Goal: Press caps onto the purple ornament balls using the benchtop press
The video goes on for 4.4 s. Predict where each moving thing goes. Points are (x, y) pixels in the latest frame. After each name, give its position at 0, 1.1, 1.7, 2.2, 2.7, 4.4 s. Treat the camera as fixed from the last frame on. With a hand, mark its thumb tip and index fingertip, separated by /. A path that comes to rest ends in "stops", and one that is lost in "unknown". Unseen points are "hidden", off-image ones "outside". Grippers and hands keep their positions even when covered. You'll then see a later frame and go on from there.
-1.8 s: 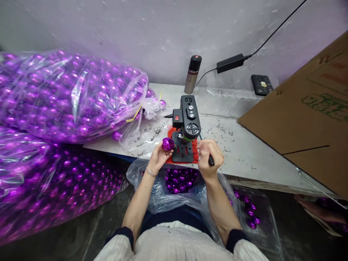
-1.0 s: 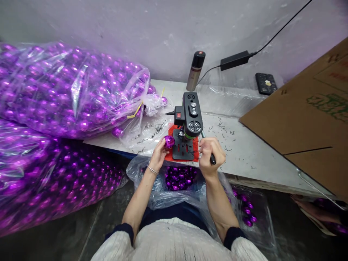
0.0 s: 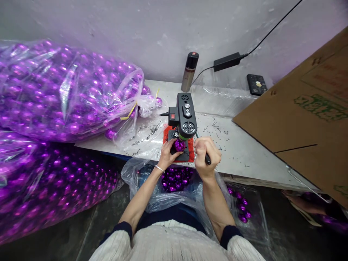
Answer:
purple ornament ball: (179, 145) (180, 145) (181, 146) (175, 172) hidden hidden
black press lever handle: (207, 156) (198, 160) (201, 160) (203, 155) (203, 152) (203, 152)
left hand: (184, 152)/(178, 141) (183, 153)/(177, 141) (184, 152)/(179, 141) (178, 176)/(173, 162) (167, 172)/(169, 170) (179, 181)/(179, 177)
right hand: (200, 144)/(195, 153) (194, 156)/(189, 159) (198, 150)/(191, 157) (193, 146)/(193, 147) (239, 121)/(231, 127) (174, 176)/(173, 170)

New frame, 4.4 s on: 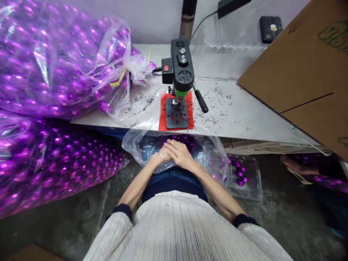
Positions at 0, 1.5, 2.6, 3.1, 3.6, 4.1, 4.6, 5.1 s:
black smartphone: (271, 29) (271, 29) (271, 29) (264, 25) (260, 49) (253, 88) (250, 122) (250, 125)
open clear plastic bag with purple balls: (175, 151) (174, 165) (173, 152) (173, 148) (175, 158) stops
left hand: (178, 151)/(178, 148) (157, 169)/(160, 166) (136, 144)/(138, 140) (139, 143)/(142, 139) (153, 150)/(156, 144) (218, 104)/(221, 106) (241, 108)/(259, 120) (236, 112)/(261, 122)
right hand: (174, 146)/(173, 142) (204, 202)/(197, 187) unknown

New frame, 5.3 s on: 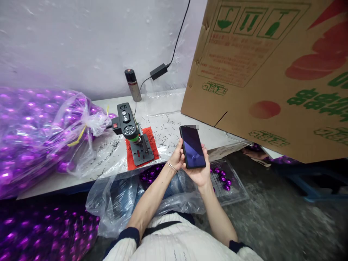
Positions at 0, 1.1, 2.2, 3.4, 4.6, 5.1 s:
black smartphone: (192, 147) (182, 143) (188, 147) (185, 144) stops
left hand: (181, 137)/(199, 143) (172, 136)/(188, 137) (179, 139)/(193, 137) (174, 137)/(191, 136) stops
right hand: (202, 148)/(188, 146) (182, 166)/(183, 153) (186, 152)/(185, 140) (204, 165)/(196, 154) (194, 165)/(187, 157) (199, 165)/(191, 156)

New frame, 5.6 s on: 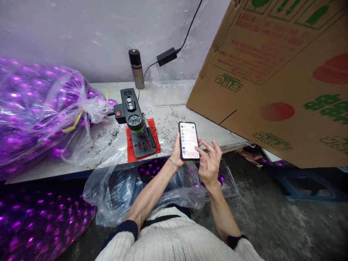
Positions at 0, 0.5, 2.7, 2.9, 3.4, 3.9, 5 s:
right hand: (202, 158)/(194, 147) (201, 152)/(195, 141) (205, 152)/(200, 142) (205, 153)/(199, 142) (200, 161)/(191, 152) (199, 149)/(193, 140) (199, 150)/(194, 141)

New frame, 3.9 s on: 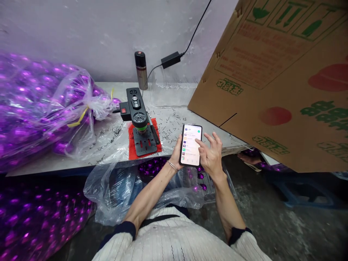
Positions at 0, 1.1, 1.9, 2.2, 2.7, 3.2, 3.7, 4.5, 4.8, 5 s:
right hand: (200, 148)/(195, 140) (200, 150)/(196, 141) (192, 163)/(189, 155) (199, 148)/(197, 139) (199, 149)/(196, 140) (196, 158)/(191, 152) (196, 155)/(192, 150) (195, 157)/(191, 152) (195, 158)/(190, 155) (195, 159)/(191, 157)

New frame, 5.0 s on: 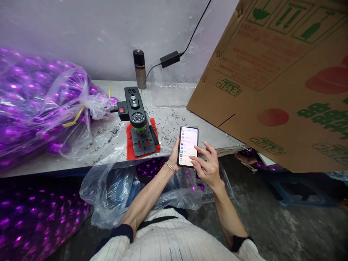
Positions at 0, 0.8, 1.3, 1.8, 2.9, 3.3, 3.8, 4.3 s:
right hand: (193, 160)/(189, 158) (193, 158)/(190, 155) (195, 158)/(191, 154) (197, 152)/(194, 145) (193, 157)/(189, 153) (194, 154)/(191, 148) (195, 156)/(191, 150) (194, 159)/(190, 152)

